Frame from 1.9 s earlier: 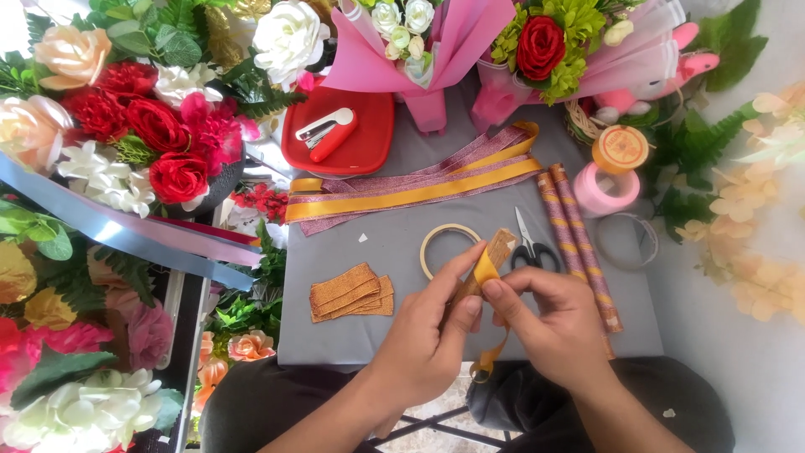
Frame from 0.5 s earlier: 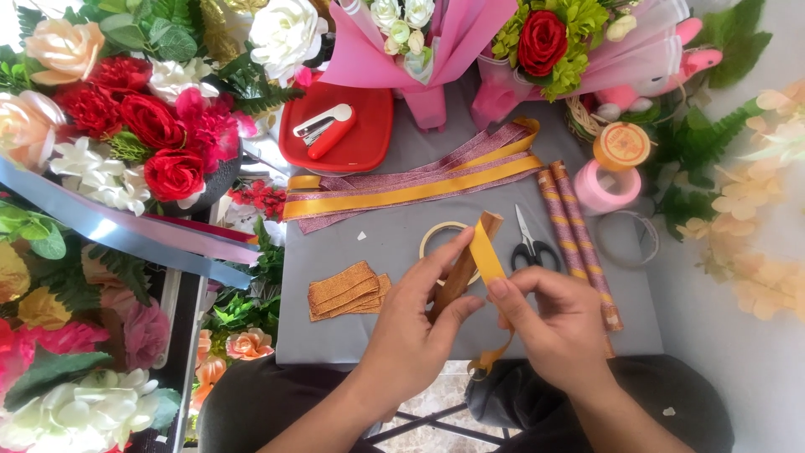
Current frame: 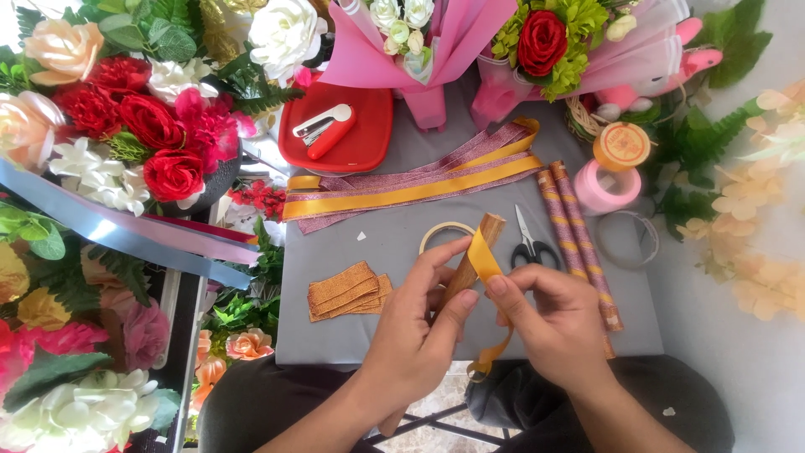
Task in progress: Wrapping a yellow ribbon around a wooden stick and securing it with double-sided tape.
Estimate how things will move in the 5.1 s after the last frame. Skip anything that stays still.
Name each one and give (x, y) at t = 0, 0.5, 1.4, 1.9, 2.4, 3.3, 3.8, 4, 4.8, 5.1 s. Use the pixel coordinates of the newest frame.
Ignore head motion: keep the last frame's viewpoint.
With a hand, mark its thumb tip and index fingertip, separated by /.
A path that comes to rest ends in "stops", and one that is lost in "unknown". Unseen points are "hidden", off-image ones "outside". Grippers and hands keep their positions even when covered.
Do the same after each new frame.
wooden stick: (459, 282) (465, 280) (474, 295) (469, 288) (471, 285) (472, 284) (478, 283) stops
yellow ribbon: (484, 260) (481, 264) (490, 273) (484, 271) (483, 269) (478, 278) (482, 278) stops
left hand: (472, 294)/(475, 243) (471, 294)/(479, 244) (484, 306)/(486, 260) (479, 297)/(482, 249) (477, 298)/(470, 237) (468, 302)/(478, 237) (473, 303)/(489, 240) (474, 303)/(490, 240) (479, 306)/(484, 266) (477, 303)/(487, 266)
right hand: (493, 283)/(496, 311) (490, 283)/(491, 310) (489, 282)/(480, 297) (488, 287)/(490, 308) (487, 286)/(489, 311) (475, 296)/(482, 322) (482, 296)/(485, 321) (482, 297)/(487, 323) (491, 302)/(488, 320) (488, 299)/(485, 315)

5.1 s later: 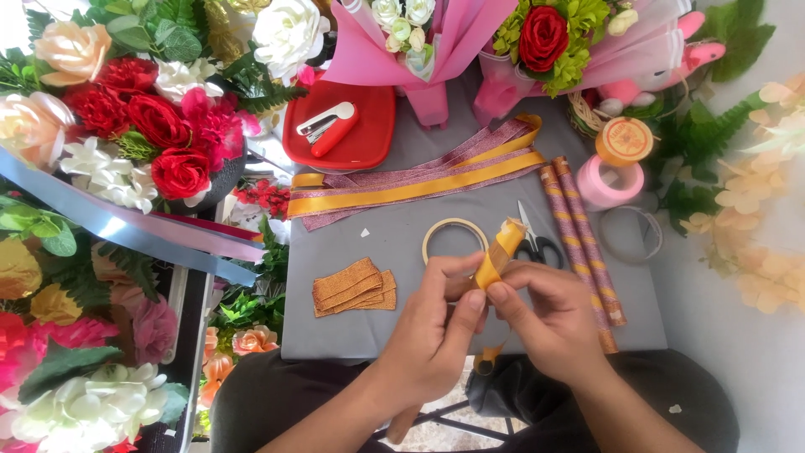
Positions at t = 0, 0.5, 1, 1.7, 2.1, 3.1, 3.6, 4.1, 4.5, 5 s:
wooden stick: (482, 279) (475, 290) (474, 285) (476, 287) (467, 283) (475, 295) (485, 282) (471, 280) (478, 285) (493, 300)
yellow ribbon: (488, 273) (489, 276) (483, 274) (495, 262) (484, 264) (488, 274) (505, 261) (488, 260) (490, 265) (505, 283)
left hand: (478, 296)/(487, 261) (483, 302)/(484, 284) (478, 297)/(476, 277) (483, 309)/(482, 266) (475, 301)/(468, 254) (480, 316)/(477, 267) (484, 309)/(488, 256) (475, 300)/(471, 265) (479, 306)/(477, 272) (488, 323)/(491, 283)
right hand: (489, 292)/(486, 309) (490, 292)/(493, 313) (485, 294)/(493, 321) (499, 277)/(492, 273) (488, 283)/(483, 289) (492, 292)/(483, 290) (503, 275)/(505, 299) (494, 284)/(497, 308) (496, 288)/(493, 301) (506, 304)/(502, 321)

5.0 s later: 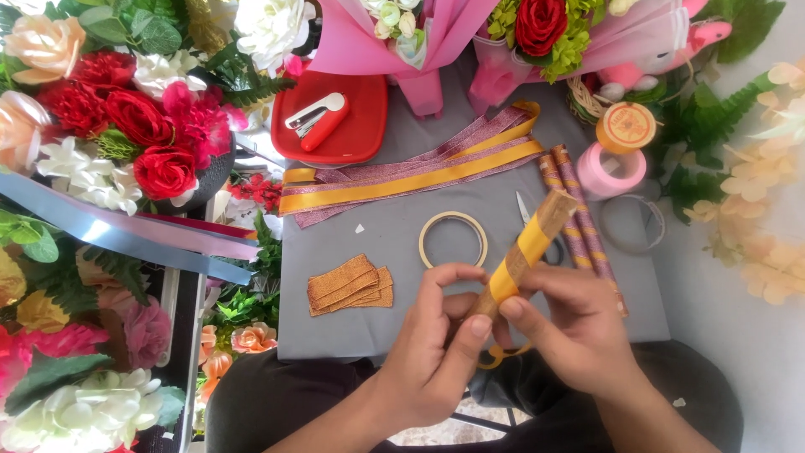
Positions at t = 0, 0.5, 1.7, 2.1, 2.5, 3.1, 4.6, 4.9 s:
wooden stick: (491, 299) (496, 283) (498, 291) (500, 280) (485, 263) (489, 266) (486, 260) (485, 257)
yellow ribbon: (503, 282) (519, 259) (515, 271) (521, 258) (502, 243) (504, 249) (500, 243) (499, 242)
left hand: (486, 324)/(489, 281) (491, 317)/(472, 307) (493, 325)/(477, 320) (501, 319)/(475, 313) (483, 298)/(471, 305) (487, 303)/(480, 313) (477, 306)/(482, 254) (477, 304)/(481, 253)
right hand: (504, 304)/(501, 320) (518, 276)/(522, 294) (513, 293)/(516, 313) (520, 272)/(505, 271) (505, 262)/(503, 276) (508, 272)/(510, 293) (501, 286)/(500, 311) (498, 289)/(497, 312)

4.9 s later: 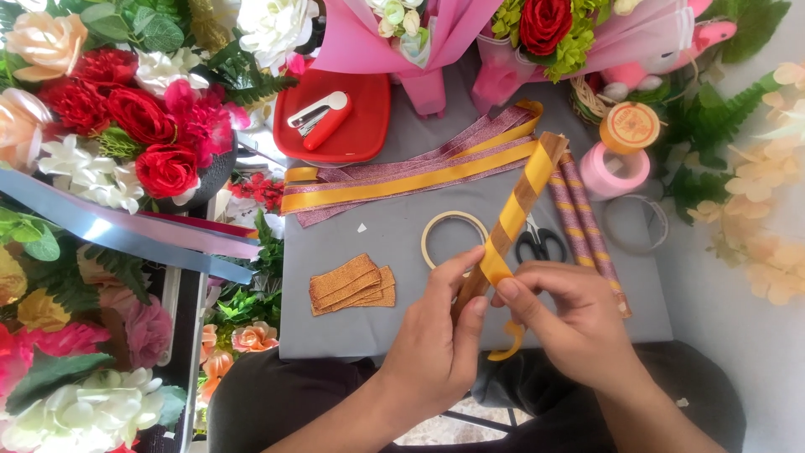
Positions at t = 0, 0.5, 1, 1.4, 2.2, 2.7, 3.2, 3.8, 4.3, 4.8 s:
wooden stick: (488, 255) (489, 251) (488, 249) (501, 252) (497, 235) (504, 236) (524, 248) (517, 231) (501, 219) (529, 229)
yellow ribbon: (502, 240) (501, 237) (503, 223) (513, 227) (508, 212) (515, 212) (530, 238) (526, 215) (508, 204) (529, 229)
left hand: (480, 303)/(484, 251) (480, 304)/(479, 251) (479, 301)/(481, 259) (482, 309)/(487, 261) (477, 300)/(481, 245) (481, 303)/(484, 246) (487, 326)/(496, 265) (485, 305)/(488, 244) (478, 302)/(475, 239) (488, 331)/(495, 259)
right hand: (501, 287)/(500, 311) (498, 289)/(497, 314) (495, 287)/(493, 312) (496, 291)/(494, 313) (503, 279)/(506, 300) (506, 282)/(506, 301) (511, 300)/(494, 301) (508, 273)/(500, 281) (506, 285)/(499, 298) (512, 296)/(513, 315)

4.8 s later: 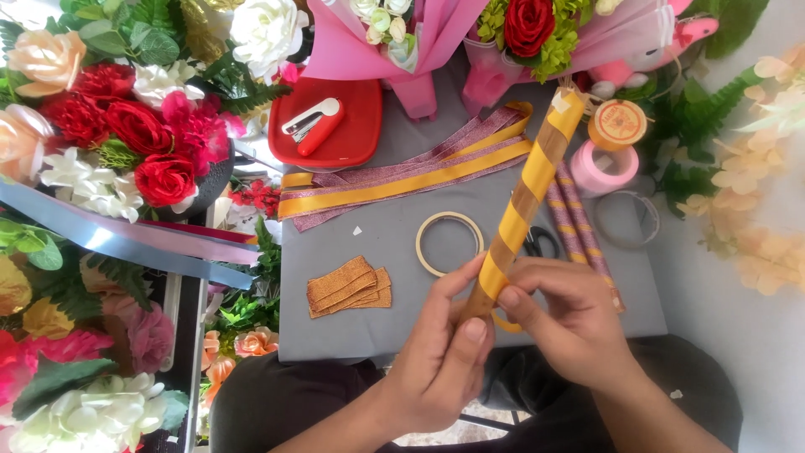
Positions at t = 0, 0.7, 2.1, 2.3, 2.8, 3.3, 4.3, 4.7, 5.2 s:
wooden stick: (514, 226) (521, 213) (530, 217) (535, 206) (501, 197) (502, 195) (503, 194) (501, 191) (523, 199)
yellow ribbon: (514, 226) (521, 210) (526, 225) (525, 221) (496, 209) (496, 208) (496, 205) (493, 208) (512, 223)
left hand: (477, 327)/(484, 257) (480, 311)/(483, 249) (488, 323)/(489, 251) (487, 311)/(481, 251) (469, 295)/(470, 244) (467, 295)/(468, 242) (467, 296)/(476, 248) (467, 298)/(463, 244) (473, 312)/(467, 238)
right hand: (500, 292)/(502, 311) (500, 267)/(505, 296) (500, 289)/(505, 305) (494, 275)/(506, 297) (485, 287)/(493, 306) (486, 284)/(493, 303) (487, 281)/(490, 300) (485, 285)/(487, 303) (492, 292)/(490, 300)

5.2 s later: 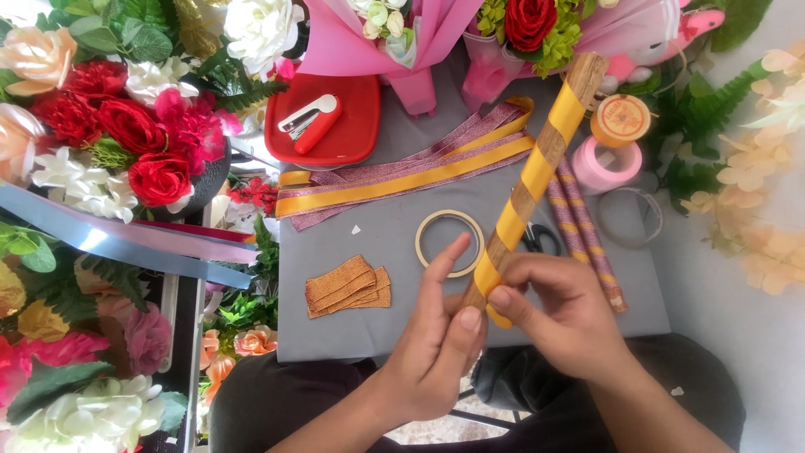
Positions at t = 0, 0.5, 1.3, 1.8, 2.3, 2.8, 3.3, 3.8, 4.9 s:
wooden stick: (525, 198) (536, 189) (502, 174) (515, 182) (490, 185) (485, 168) (482, 186) (430, 214) (420, 225)
yellow ribbon: (513, 221) (542, 176) (506, 160) (521, 167) (490, 181) (485, 173) (482, 183) (431, 219) (423, 239)
left hand: (473, 313)/(467, 237) (484, 301)/(465, 304) (470, 290)/(473, 309) (475, 299)/(479, 326) (507, 328)/(475, 333) (485, 313)/(476, 333) (486, 313)/(493, 311) (461, 275)/(464, 273) (436, 267)/(457, 259)
right hand: (492, 292)/(490, 300) (492, 270)/(498, 285) (486, 280)/(484, 300) (492, 286)/(509, 309) (492, 279)/(500, 291) (494, 284)/(477, 275) (488, 289)/(480, 295) (457, 310)/(455, 321) (452, 328)/(461, 342)

